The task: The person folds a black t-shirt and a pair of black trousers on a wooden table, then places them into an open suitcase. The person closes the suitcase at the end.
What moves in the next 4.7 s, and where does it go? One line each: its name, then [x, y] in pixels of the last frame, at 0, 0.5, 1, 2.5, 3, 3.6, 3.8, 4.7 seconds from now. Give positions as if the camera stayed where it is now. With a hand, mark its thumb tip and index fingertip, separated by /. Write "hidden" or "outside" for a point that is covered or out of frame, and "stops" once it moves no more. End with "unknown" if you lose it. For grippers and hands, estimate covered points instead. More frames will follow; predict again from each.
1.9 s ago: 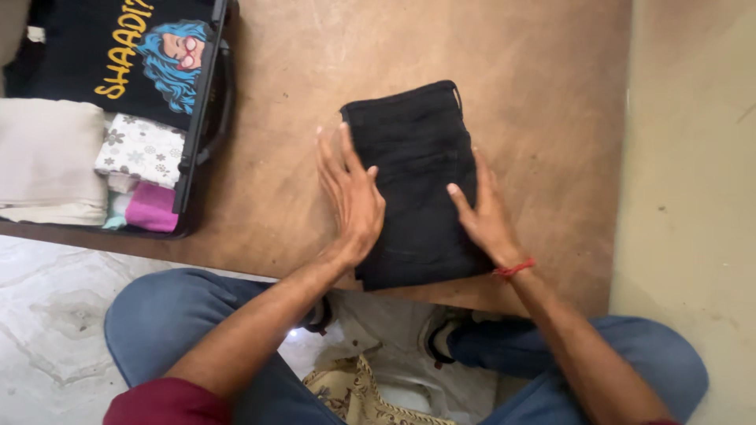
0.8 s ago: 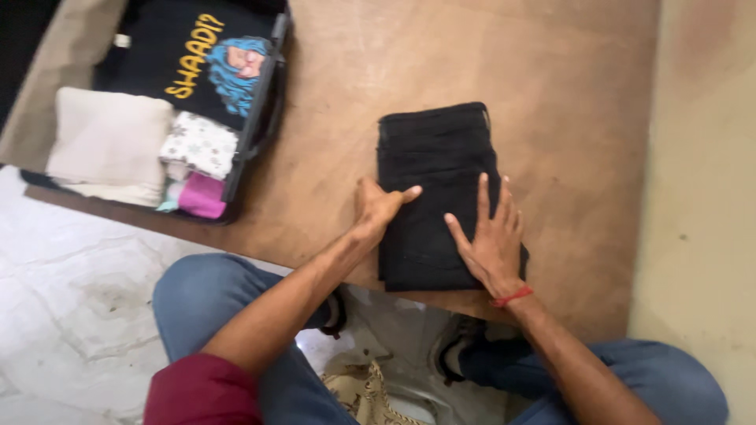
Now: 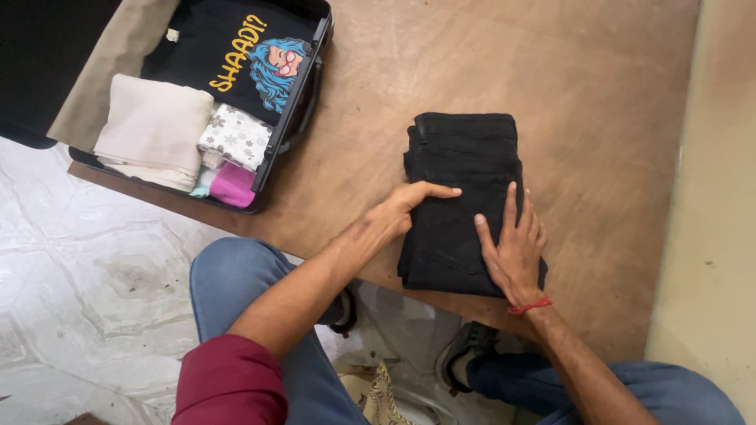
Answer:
folded black trousers: [468, 203] [436, 169] [217, 81] [198, 111] [193, 113] [202, 109] [200, 103] [201, 113]
brown hard-shell suitcase: [198, 102] [198, 102] [198, 102] [198, 102] [198, 102] [198, 102] [198, 102] [200, 73]
left hand: [456, 192]/[455, 189] [417, 151]/[416, 146] [150, 73]/[176, 65] [223, 118]/[146, 53] [223, 111]/[156, 54] [210, 73]/[145, 45] [204, 69]/[137, 41] outside
right hand: [478, 220]/[515, 184] [548, 192]/[551, 176] [516, 201]/[525, 184] [497, 208]/[510, 188] [492, 208]/[509, 186] [489, 209]/[506, 183] [488, 209]/[504, 183] [488, 213]/[504, 189]

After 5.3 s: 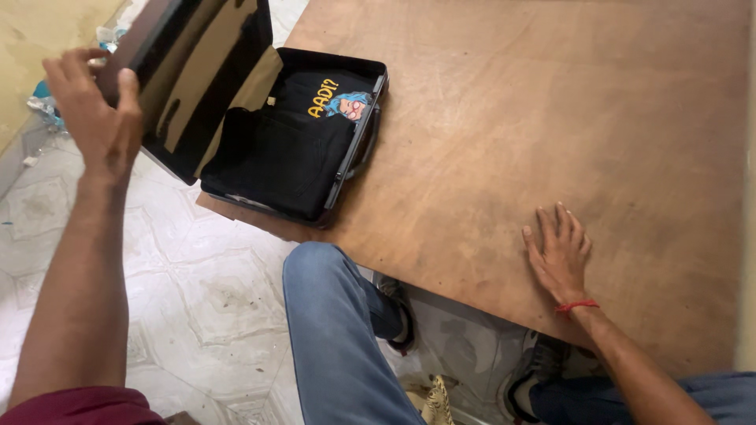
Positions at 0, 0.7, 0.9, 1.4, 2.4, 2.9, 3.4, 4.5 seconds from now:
brown hard-shell suitcase: [274, 124] [300, 119] stops
left hand: [122, 87]/[103, 69] [325, 173]/[295, 128] [334, 188]/[307, 148] [337, 210]/[307, 148] [348, 188]/[320, 134] [365, 154]/[338, 91] [365, 156]/[345, 97] [366, 154]/[345, 98]
right hand: [525, 233]/[540, 211] [525, 238]/[538, 218] [523, 241]/[537, 221] [514, 246]/[535, 221] [484, 305]/[500, 254] [480, 304]/[497, 252] stops

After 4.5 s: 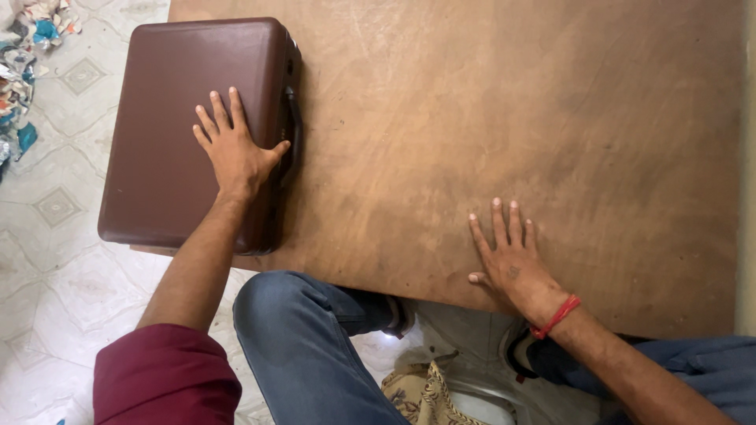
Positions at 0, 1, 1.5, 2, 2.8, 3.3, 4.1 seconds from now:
brown hard-shell suitcase: [200, 133] [200, 133] [200, 133] [200, 133] [194, 174] [207, 163] [248, 150]
left hand: [288, 147]/[229, 89] [286, 150]/[225, 93] [287, 147]/[219, 104] [290, 205]/[218, 164] [287, 211]/[213, 255] [293, 197]/[223, 253] [313, 195]/[245, 244]
right hand: [470, 278]/[475, 216] [469, 278]/[475, 216] [476, 271]/[478, 209] [488, 257]/[487, 195] [460, 184]/[458, 155] [335, 64]/[327, 33] [313, 46]/[292, 7]

